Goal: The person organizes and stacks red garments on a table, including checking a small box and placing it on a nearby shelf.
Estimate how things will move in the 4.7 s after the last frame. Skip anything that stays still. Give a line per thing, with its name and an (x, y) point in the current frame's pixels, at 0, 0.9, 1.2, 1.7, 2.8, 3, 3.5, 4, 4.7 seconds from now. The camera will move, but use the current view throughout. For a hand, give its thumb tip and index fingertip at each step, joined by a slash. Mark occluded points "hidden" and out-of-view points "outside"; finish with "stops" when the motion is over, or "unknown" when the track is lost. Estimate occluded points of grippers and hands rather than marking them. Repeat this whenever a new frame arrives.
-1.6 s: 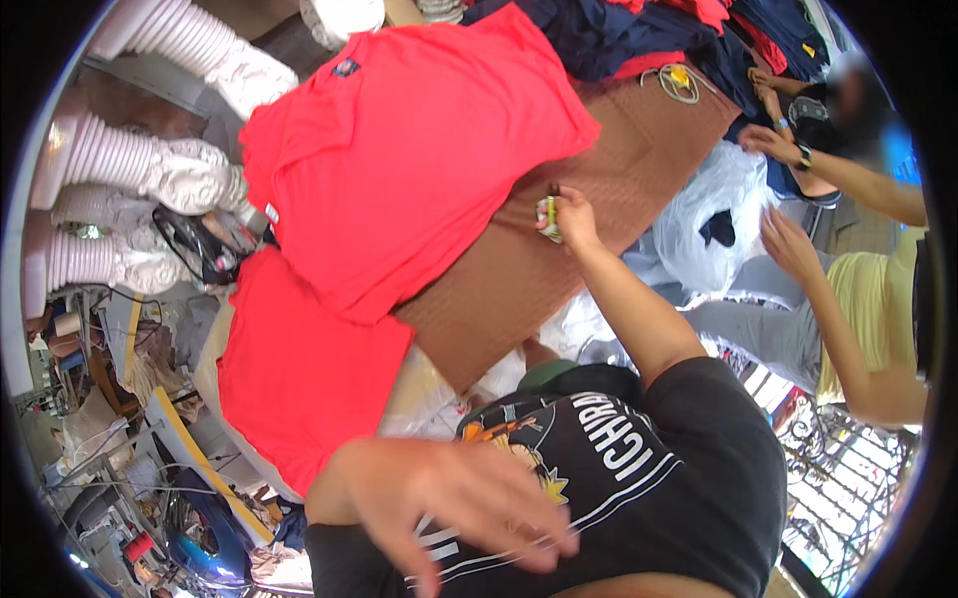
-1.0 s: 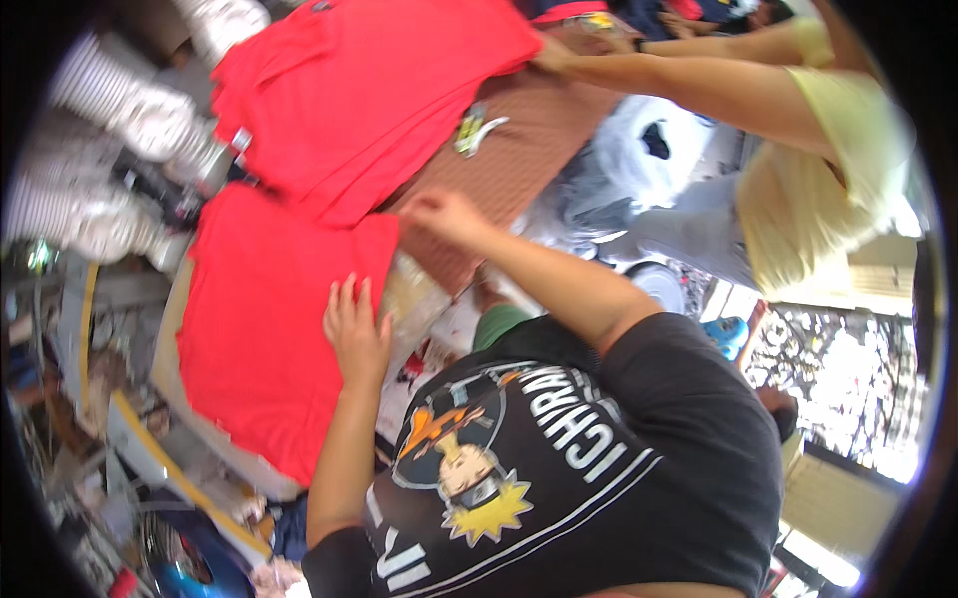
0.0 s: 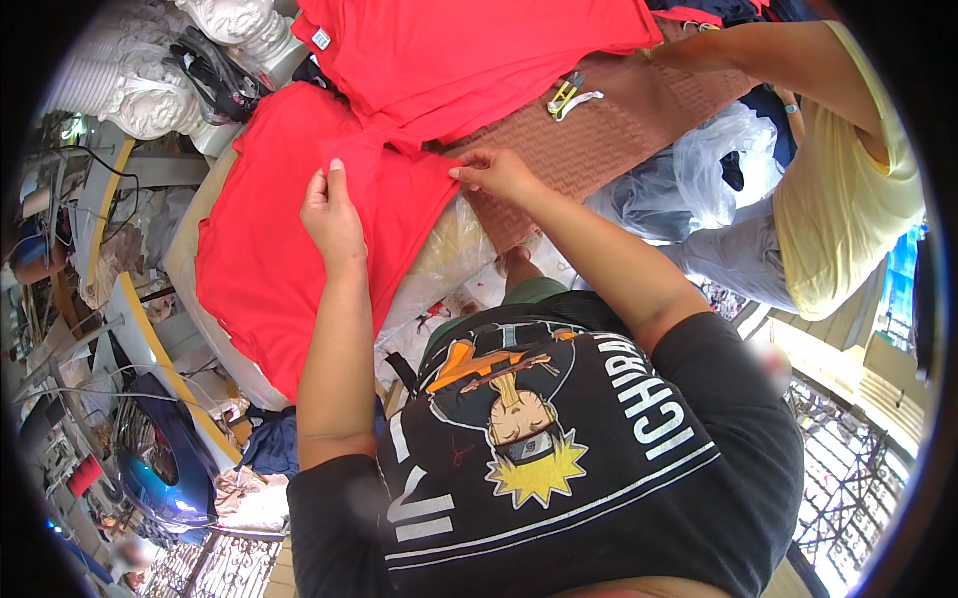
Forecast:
bunch of red shirts: (307, 239) (293, 229) (292, 214) (298, 216) (299, 232) (298, 223) (292, 233) (292, 233) (284, 232)
left hand: (334, 161)/(350, 161) (422, 195)/(412, 181) (416, 185)/(412, 175) (420, 192)/(410, 180) (437, 192)/(410, 170) (396, 182)/(393, 172) (368, 177)/(381, 175) (384, 188)/(365, 180) (336, 185)/(327, 172)
right hand: (453, 173)/(461, 173) (663, 540)/(609, 533) outside (642, 288)/(607, 246) (440, 163)/(443, 164) (454, 155)/(456, 157) (433, 163)/(437, 165) (393, 152)/(393, 154) (435, 177)/(436, 181)

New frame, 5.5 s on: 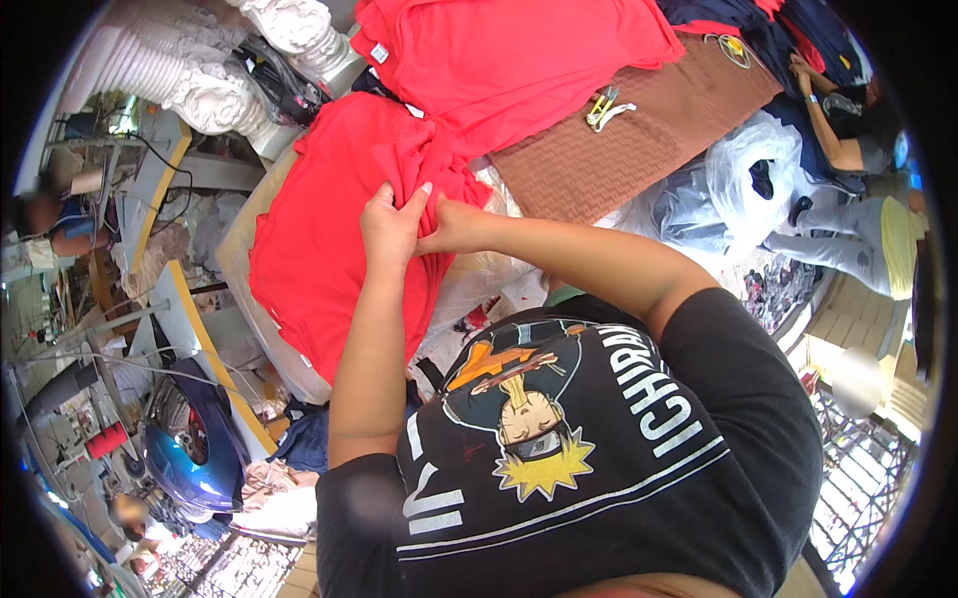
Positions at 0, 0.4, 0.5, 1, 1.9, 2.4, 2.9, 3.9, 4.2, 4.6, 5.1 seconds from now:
bunch of red shirts: (337, 224) (353, 217) (341, 201) (792, 94) outside (504, 36) stops
bunch of red shirts: hidden hidden hidden (432, 162) (432, 162) (432, 162) (359, 165) (348, 199) (327, 215) (348, 200) (331, 210)
left hand: (422, 186)/(408, 194) (264, 223)/(240, 194) (197, 262)/(185, 233) (417, 28)/(415, 11) outside (457, 222)/(423, 199) (340, 224)/(353, 250) (315, 223)/(308, 226) (243, 243)/(238, 236) (281, 217)/(278, 210) (236, 246)/(230, 236)
right hand: (407, 256)/(433, 216) (292, 209)/(280, 181) (286, 155)/(290, 126) (890, 144)/(880, 122) unknown

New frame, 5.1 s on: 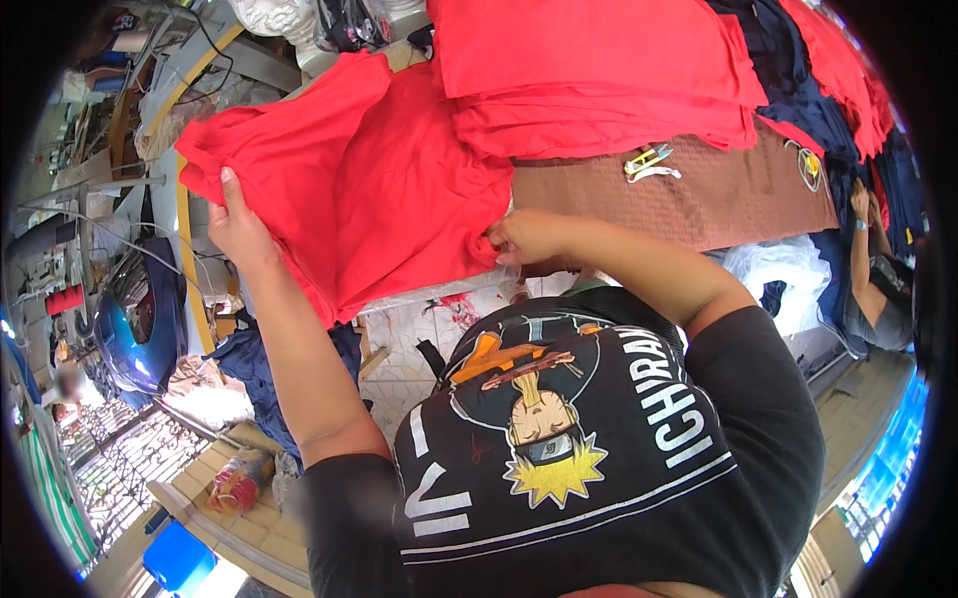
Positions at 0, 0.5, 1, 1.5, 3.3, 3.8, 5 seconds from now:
bunch of red shirts: (314, 172) (311, 163) (305, 172) (289, 176) hidden (817, 55) (817, 55)
left hand: (224, 170)/(225, 155) (217, 162)/(220, 148) (212, 160)/(215, 147) (224, 151)/(233, 138) (862, 398)/(869, 388) (875, 346)/(877, 336) (854, 208)/(841, 201)
right hand: (504, 265)/(506, 252) (470, 237)/(473, 224) (473, 232)/(470, 195) (407, 202)/(396, 186) unknown

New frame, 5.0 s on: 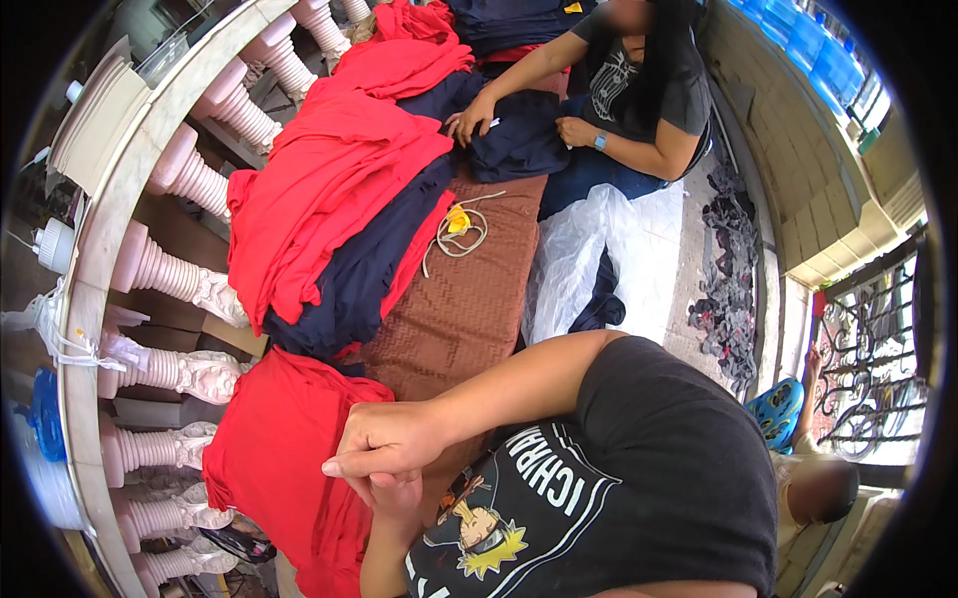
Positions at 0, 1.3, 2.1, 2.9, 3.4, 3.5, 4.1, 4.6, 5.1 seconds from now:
bunch of red shirts: hidden outside (315, 511) (403, 16) (370, 62) stops
left hand: (349, 500)/(367, 461) outside/(377, 596) (376, 597)/(373, 594) (415, 449)/(415, 440) (428, 457)/(427, 448) (417, 468)/(411, 457) (391, 579)/(380, 592) outside outside
right hand: (333, 472)/(379, 494) (394, 558)/(390, 549) (286, 586)/(271, 570) outside (384, 224)/(375, 221) (364, 252)/(355, 248) (264, 430)/(253, 421) outside (324, 502)/(305, 477)

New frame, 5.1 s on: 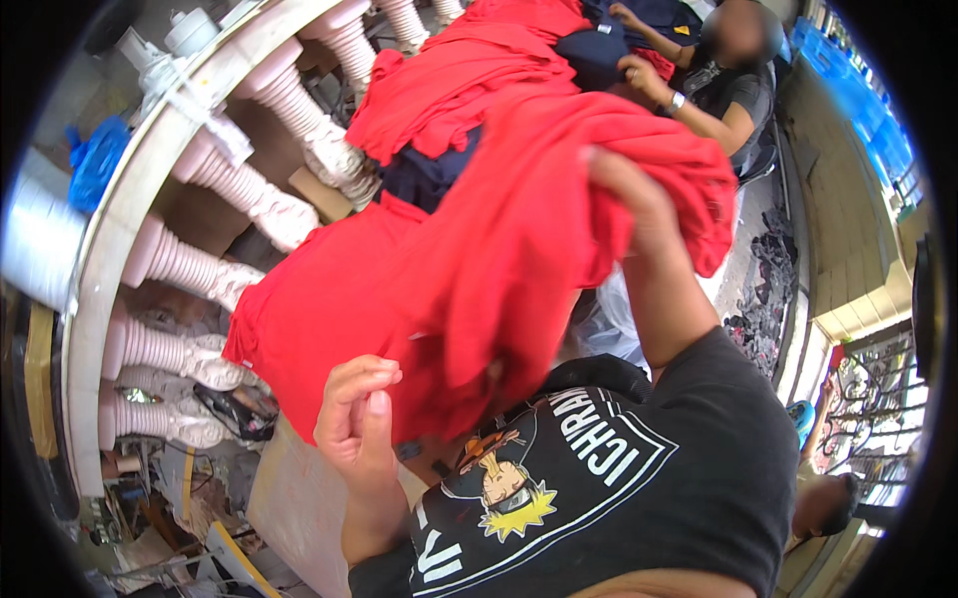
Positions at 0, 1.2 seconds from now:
crumpled red shirt: (561, 224) outside
left hand: (392, 395)/(393, 377) (525, 254)/(527, 245)
right hand: (584, 153)/(546, 154) outside

